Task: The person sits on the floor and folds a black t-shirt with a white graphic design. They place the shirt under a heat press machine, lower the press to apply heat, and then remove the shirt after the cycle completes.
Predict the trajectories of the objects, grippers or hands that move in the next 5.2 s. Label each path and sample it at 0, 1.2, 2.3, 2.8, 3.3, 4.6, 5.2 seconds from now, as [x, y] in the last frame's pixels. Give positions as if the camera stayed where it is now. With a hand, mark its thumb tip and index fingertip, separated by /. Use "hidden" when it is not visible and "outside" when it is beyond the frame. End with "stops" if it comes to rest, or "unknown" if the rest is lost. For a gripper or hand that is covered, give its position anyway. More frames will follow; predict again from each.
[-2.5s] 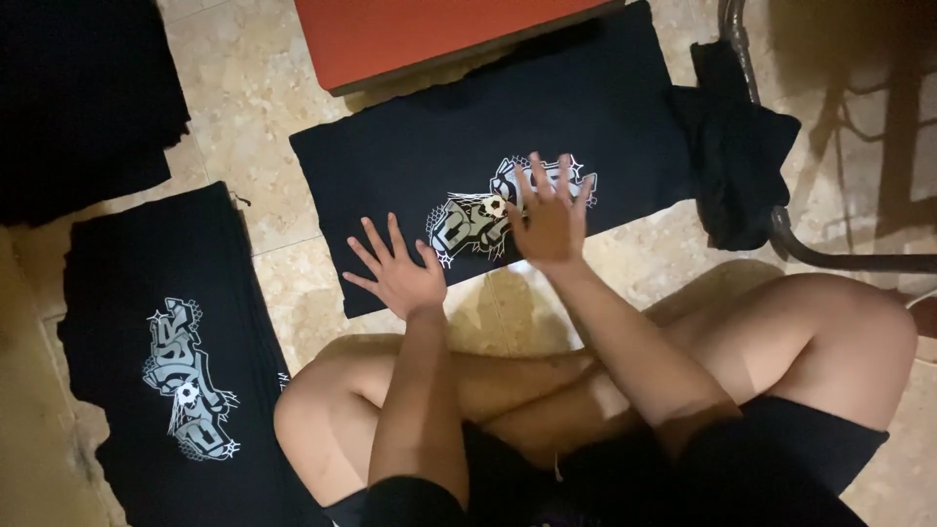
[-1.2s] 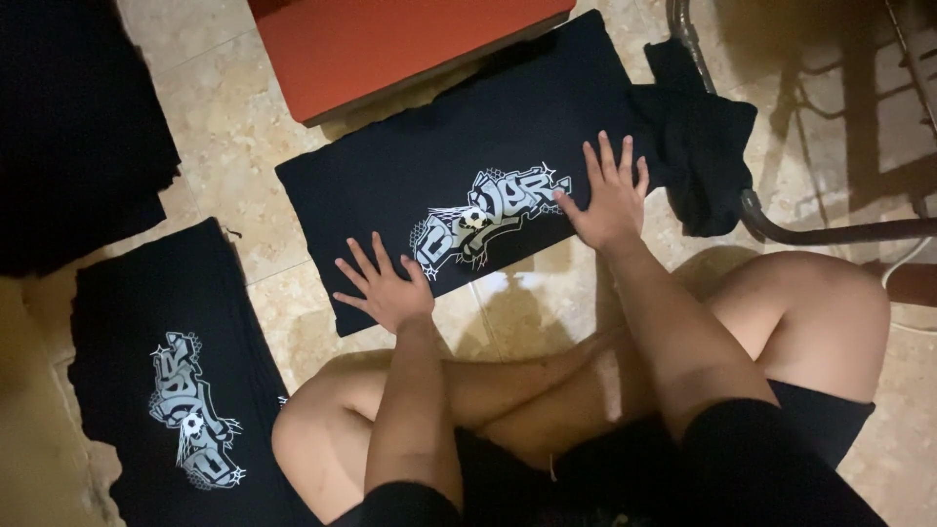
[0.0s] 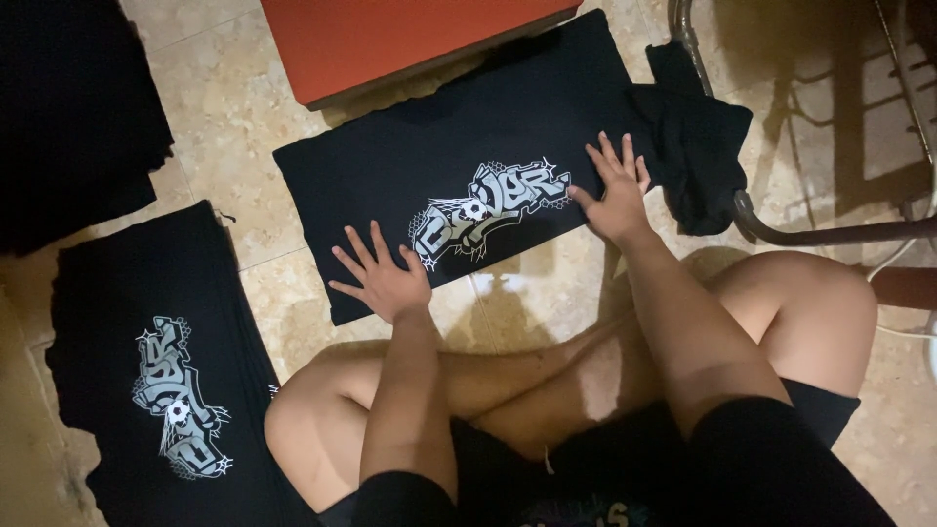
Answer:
right hand: [566, 189]/[587, 146] [558, 196]/[584, 144] [542, 197]/[583, 140] [576, 179]/[584, 145] [487, 252]/[477, 228] [513, 222]/[509, 186] [531, 226]/[514, 184]

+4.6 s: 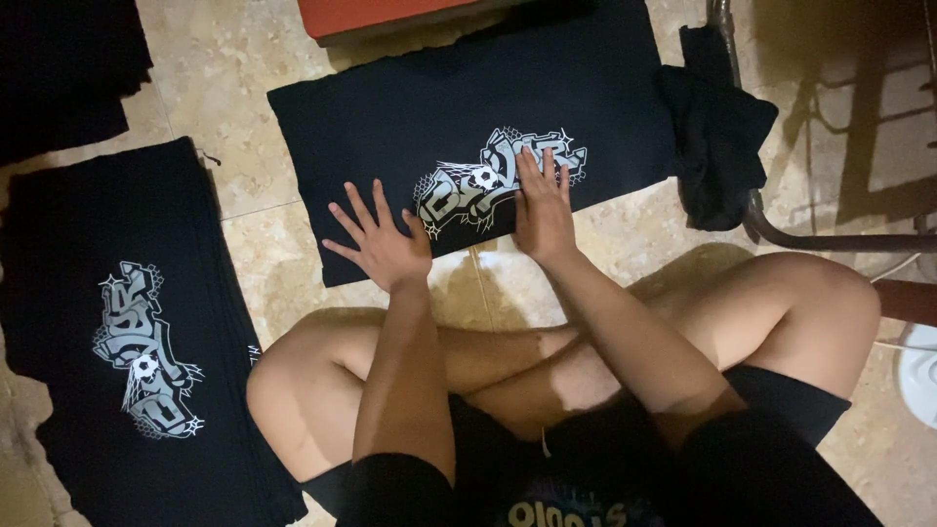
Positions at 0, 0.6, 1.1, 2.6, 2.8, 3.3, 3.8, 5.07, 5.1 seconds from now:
right hand: [516, 197]/[516, 157] [533, 203]/[522, 157] [485, 211]/[481, 185] [470, 157]/[510, 108] [480, 149]/[515, 104] [474, 149]/[506, 112] [479, 147]/[508, 109] [406, 194]/[424, 146] [410, 189]/[429, 144]

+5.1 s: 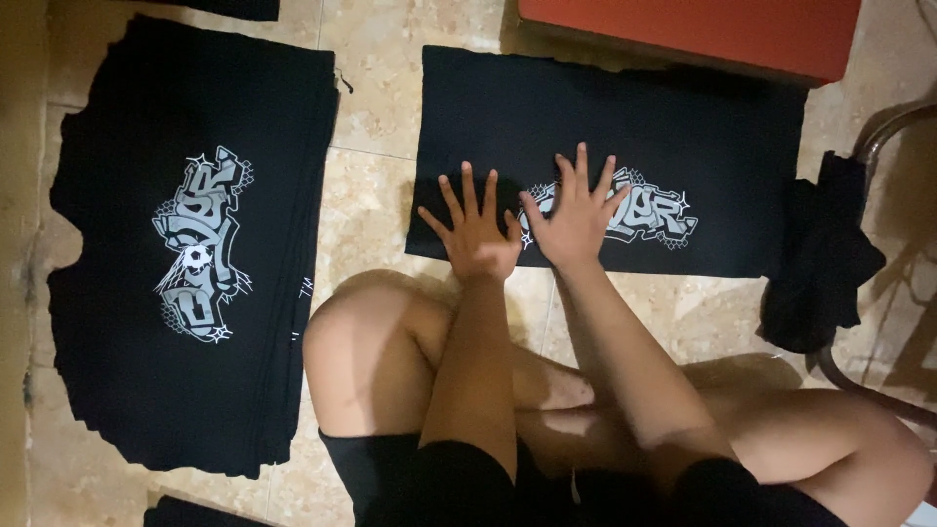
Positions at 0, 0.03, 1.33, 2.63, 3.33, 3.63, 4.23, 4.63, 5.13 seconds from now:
black t-shirt panel with white graffiti print: [603, 168] [603, 168] [603, 168] [603, 168] [603, 168] [583, 199] [722, 226] [722, 320] outside
left hand: [508, 214]/[494, 171] [507, 214]/[494, 171] [512, 213]/[499, 167] [568, 178]/[559, 131] [544, 280]/[550, 224] [534, 282]/[558, 247] [631, 250]/[768, 276] [559, 457]/[690, 473] outside
right hand: [522, 194]/[559, 156] [528, 191]/[563, 156] [673, 205]/[706, 181] [743, 150]/[782, 141] [614, 274]/[650, 224] [624, 299]/[612, 255] outside outside outside

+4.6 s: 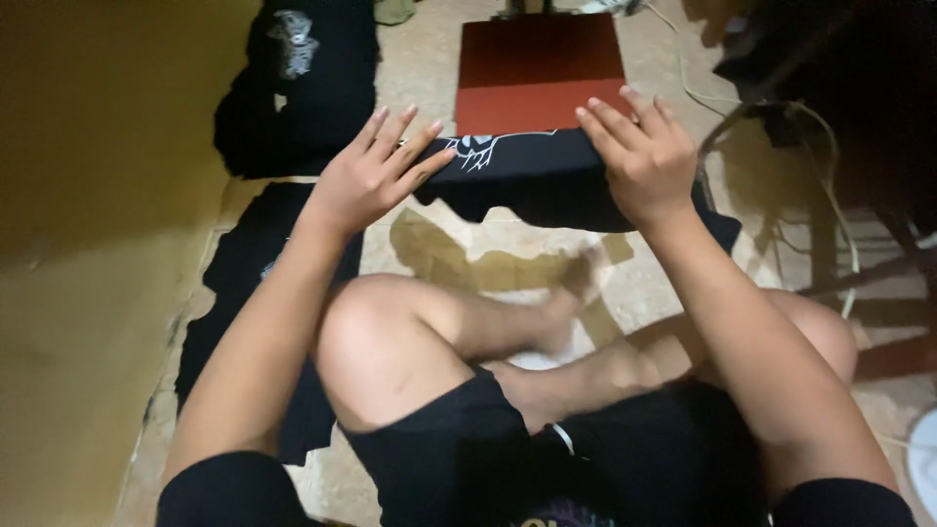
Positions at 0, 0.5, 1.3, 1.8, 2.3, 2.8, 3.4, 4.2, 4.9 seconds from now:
black t-shirt panel with white graffiti print: [520, 173] [284, 248] outside outside outside outside outside stops
left hand: [416, 159]/[453, 150] [167, 332]/[174, 296] outside outside outside outside outside outside outside
right hand: [610, 120]/[579, 108] [304, 180]/[273, 178] outside outside [244, 524]/outside [269, 509]/outside outside outside outside

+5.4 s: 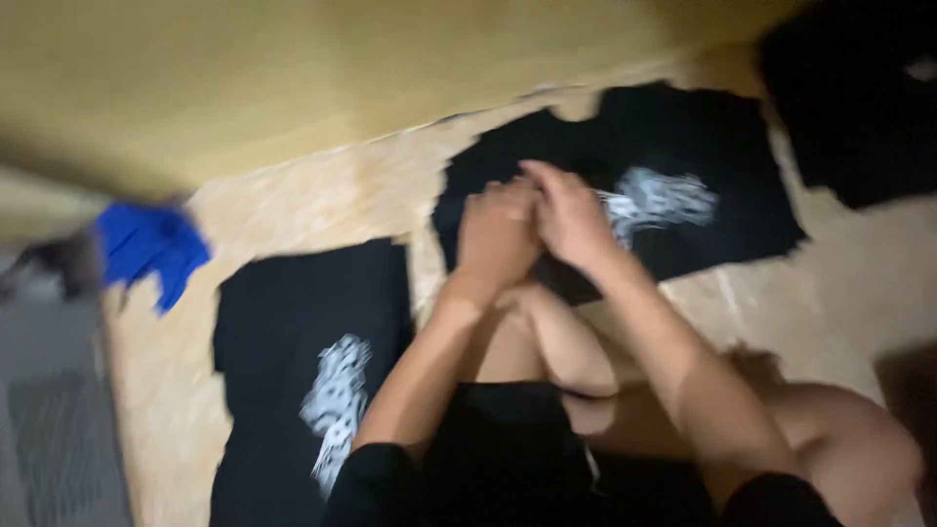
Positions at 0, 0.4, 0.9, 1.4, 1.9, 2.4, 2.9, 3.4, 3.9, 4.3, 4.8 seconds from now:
black t-shirt panel with white graffiti print: [630, 190] [630, 190] [613, 193] [617, 196] [656, 228] outside outside outside [884, 518] [848, 503] [793, 485]
left hand: [536, 218]/[530, 193] [626, 265]/[629, 247] [619, 265]/[608, 259] [608, 234]/[597, 233] [582, 245]/[598, 226] [832, 311]/[905, 316] outside outside [880, 517]/[908, 500] [805, 474]/[852, 441] [840, 394]/[843, 386]
right hand: [534, 202]/[523, 170] [666, 268]/[663, 240] [666, 264]/[667, 257] [670, 247]/[669, 245] [748, 306]/[751, 288] outside outside outside outside outside outside

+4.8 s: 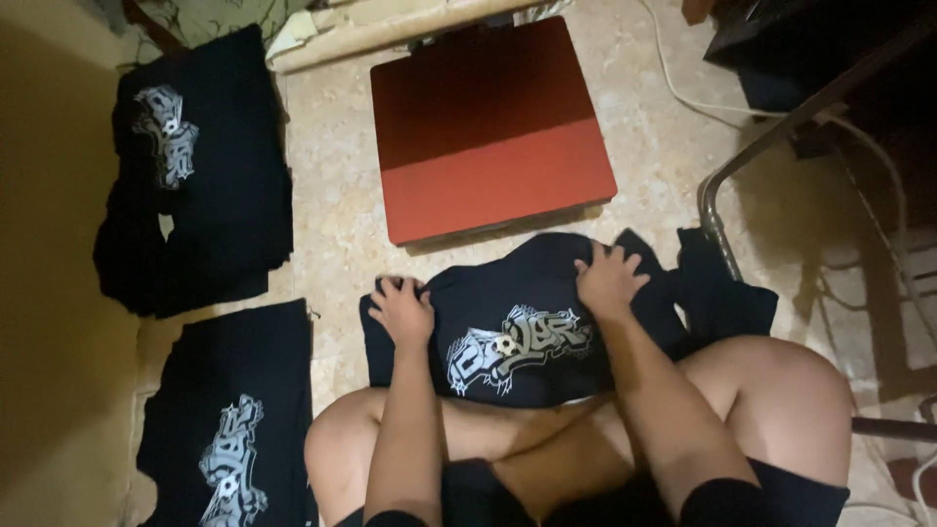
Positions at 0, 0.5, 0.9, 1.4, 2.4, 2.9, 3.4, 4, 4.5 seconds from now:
black t-shirt panel with white graffiti print: [515, 322] [519, 326] [518, 325] [521, 326] [528, 329] [523, 340] [517, 337] [498, 339] [276, 467]
left hand: [425, 294]/[419, 290] [425, 306]/[404, 294] [418, 291]/[395, 299] [408, 284]/[403, 292] [429, 335]/[431, 327] [449, 329]/[458, 319] [405, 320]/[402, 308] [358, 333]/[350, 347] outside
right hand: [578, 260]/[594, 244] [586, 271]/[587, 249] [582, 259]/[594, 251] [589, 248]/[589, 249] [611, 237]/[622, 225] [525, 326]/[526, 306] [591, 278]/[561, 256] [620, 281]/[577, 262] [384, 417]/[333, 403]

